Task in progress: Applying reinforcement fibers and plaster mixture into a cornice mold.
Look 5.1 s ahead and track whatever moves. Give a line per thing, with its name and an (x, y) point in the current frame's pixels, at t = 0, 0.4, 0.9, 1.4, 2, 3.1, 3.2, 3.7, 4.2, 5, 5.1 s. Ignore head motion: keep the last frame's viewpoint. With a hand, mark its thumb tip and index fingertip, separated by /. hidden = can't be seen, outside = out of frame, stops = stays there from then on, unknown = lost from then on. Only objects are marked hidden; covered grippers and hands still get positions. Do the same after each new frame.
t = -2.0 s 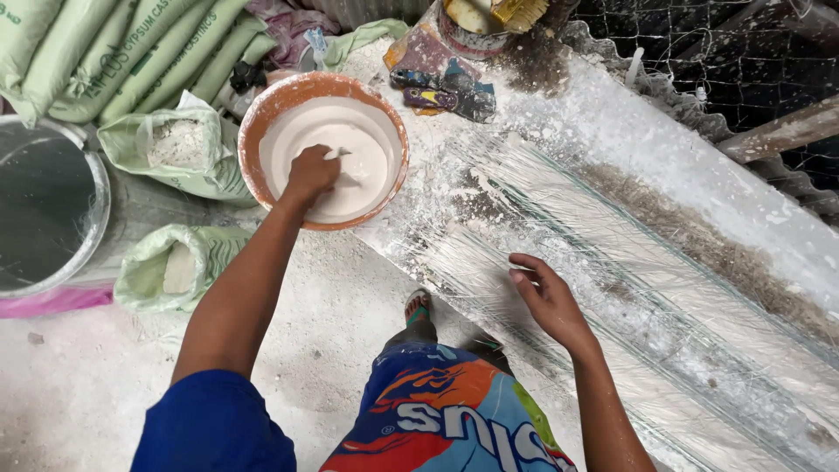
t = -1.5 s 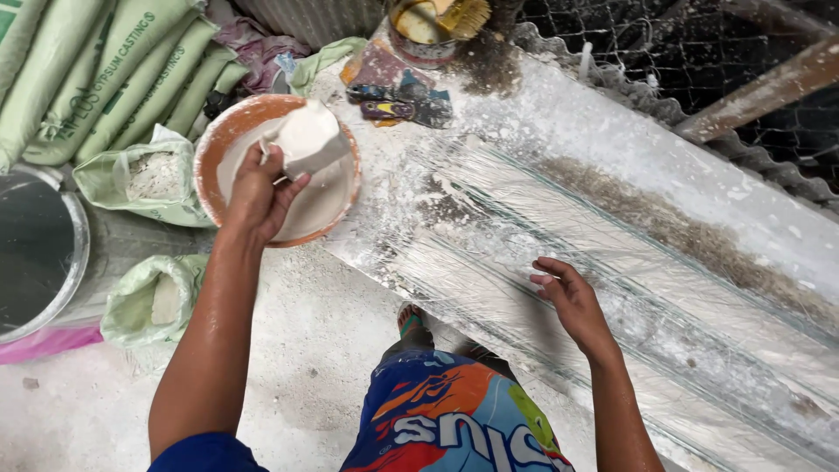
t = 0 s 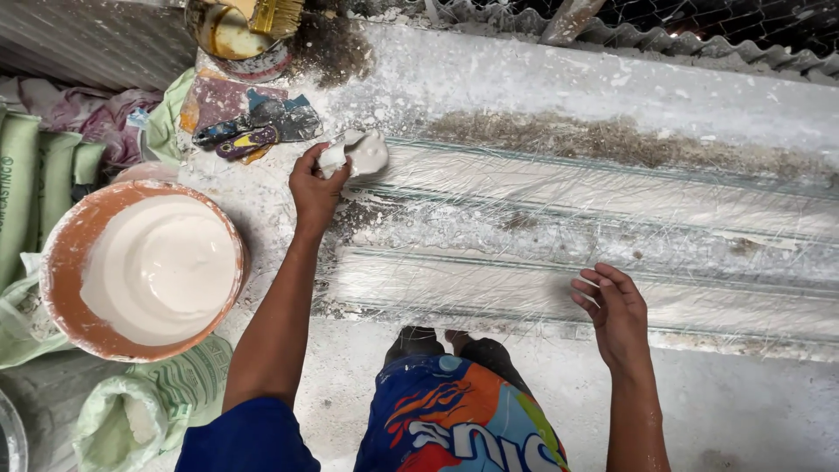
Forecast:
white plaster-coated plastic scoop: (359, 156) (415, 158) (558, 167) (786, 192) outside outside outside outside outside outside outside
left hand: (348, 161)/(328, 146) (404, 162)/(388, 141) (547, 173)/(540, 145) (766, 203)/(780, 175) outside outside outside outside outside outside outside
right hand: (606, 282)/(599, 266) (646, 300)/(642, 284) (763, 337)/(760, 323) outside outside outside outside outside outside outside outside

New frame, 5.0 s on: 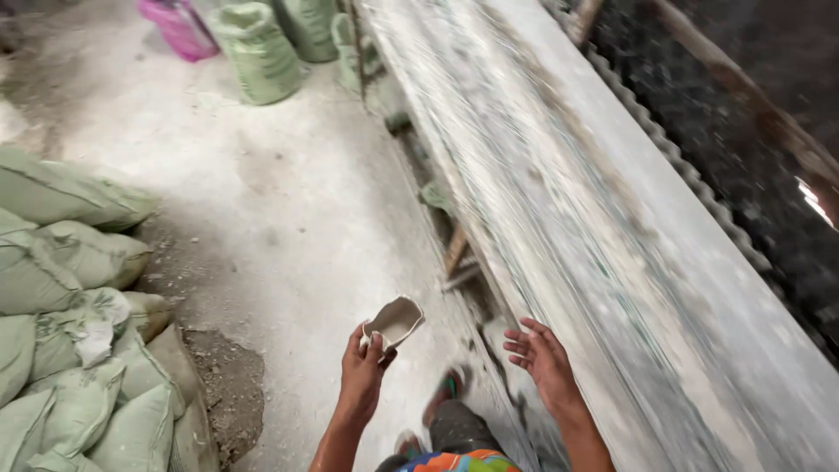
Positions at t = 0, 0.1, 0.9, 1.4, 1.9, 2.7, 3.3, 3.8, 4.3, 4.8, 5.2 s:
white plaster-coated plastic scoop: (395, 324) (380, 299) outside outside outside outside outside outside outside (422, 29) (480, 118)
left hand: (375, 334)/(376, 321) (362, 309)/(364, 299) outside/(330, 0) outside outside outside outside outside outside (414, 30)/(427, 14) (465, 120)/(483, 104)
right hand: (533, 335)/(520, 321) (508, 295)/(496, 284) (425, 42)/(423, 45) outside outside outside (411, 21)/(415, 31) (394, 56)/(400, 59) (382, 63)/(391, 66) (392, 126)/(403, 129) (400, 262)/(410, 265)

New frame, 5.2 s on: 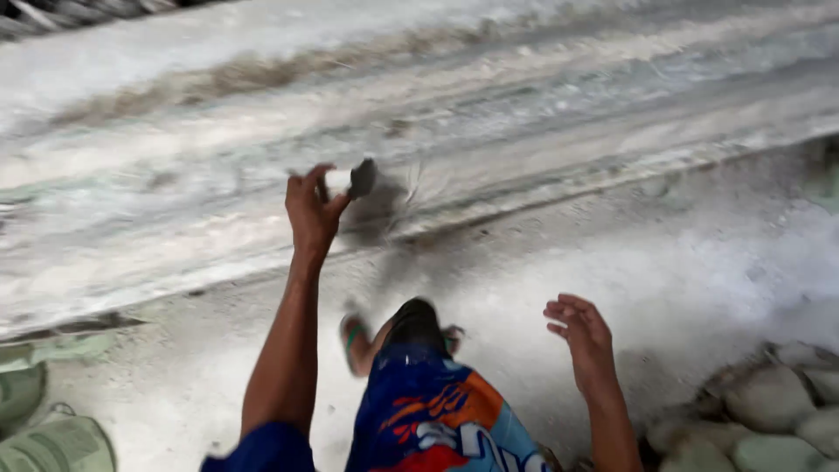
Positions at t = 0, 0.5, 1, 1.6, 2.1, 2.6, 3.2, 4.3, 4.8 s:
white plaster-coated plastic scoop: (354, 180) (623, 116) outside outside outside outside (696, 103) outside outside
left hand: (349, 201)/(336, 172) (587, 142)/(588, 110) (788, 92)/(792, 61) outside outside (823, 79)/(809, 60) (663, 117)/(646, 100) (52, 188)/(3, 187) outside
right hand: (569, 313)/(562, 301) (780, 219)/(767, 208) outside outside outside outside (731, 111)/(711, 113) (272, 98)/(269, 97) (149, 175)/(121, 154)

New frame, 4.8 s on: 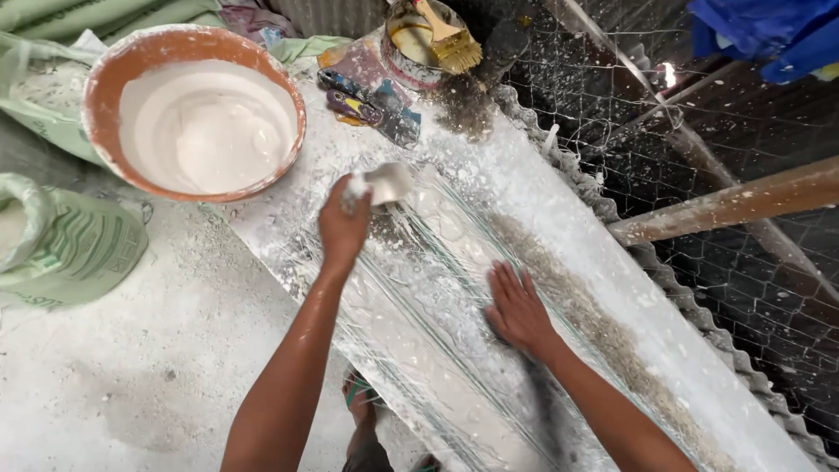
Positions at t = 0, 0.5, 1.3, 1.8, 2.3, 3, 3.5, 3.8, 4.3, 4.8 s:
white plaster-coated plastic scoop: (383, 185) (323, 159) (356, 205) stops
left hand: (373, 194)/(357, 175) (321, 181)/(297, 177) (379, 323)/(338, 287) outside/(512, 469) outside outside outside outside outside outside
right hand: (485, 307)/(489, 272) (414, 235)/(416, 197) (479, 266)/(475, 229) (605, 413)/(597, 373) outside outside outside outside outside outside

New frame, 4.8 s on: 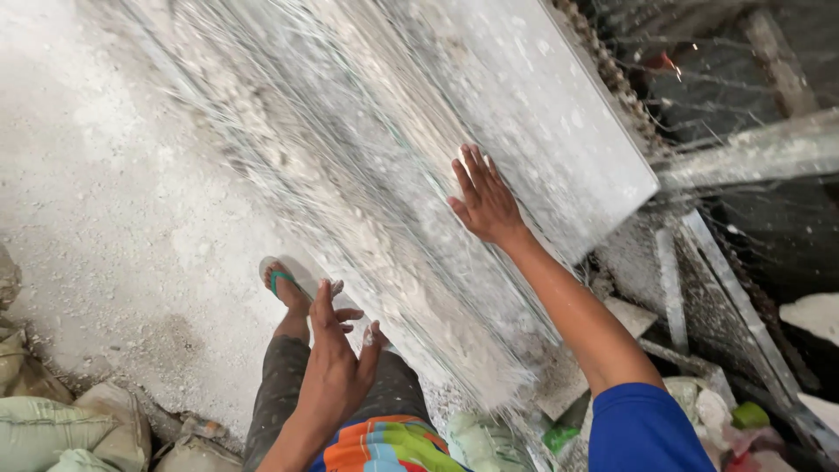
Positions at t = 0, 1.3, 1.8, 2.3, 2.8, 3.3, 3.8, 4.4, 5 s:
left hand: (376, 331)/(323, 280) outside outside outside outside outside outside outside outside
right hand: (447, 196)/(452, 159) outside outside outside outside outside outside outside outside

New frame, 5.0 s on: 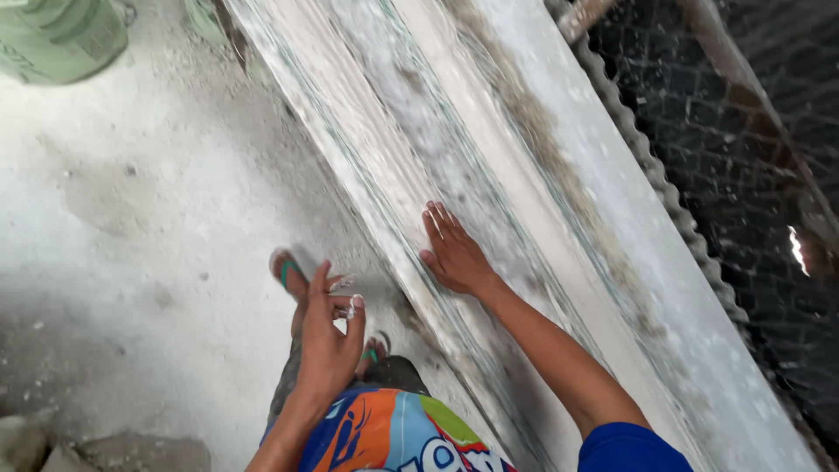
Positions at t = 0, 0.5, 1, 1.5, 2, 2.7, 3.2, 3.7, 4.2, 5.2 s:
left hand: (358, 303)/(326, 261) outside outside outside outside outside outside outside outside outside/(390, 468)
right hand: (421, 250)/(427, 212) (540, 433)/(539, 390) outside outside outside outside outside outside outside (467, 306)/(478, 269)

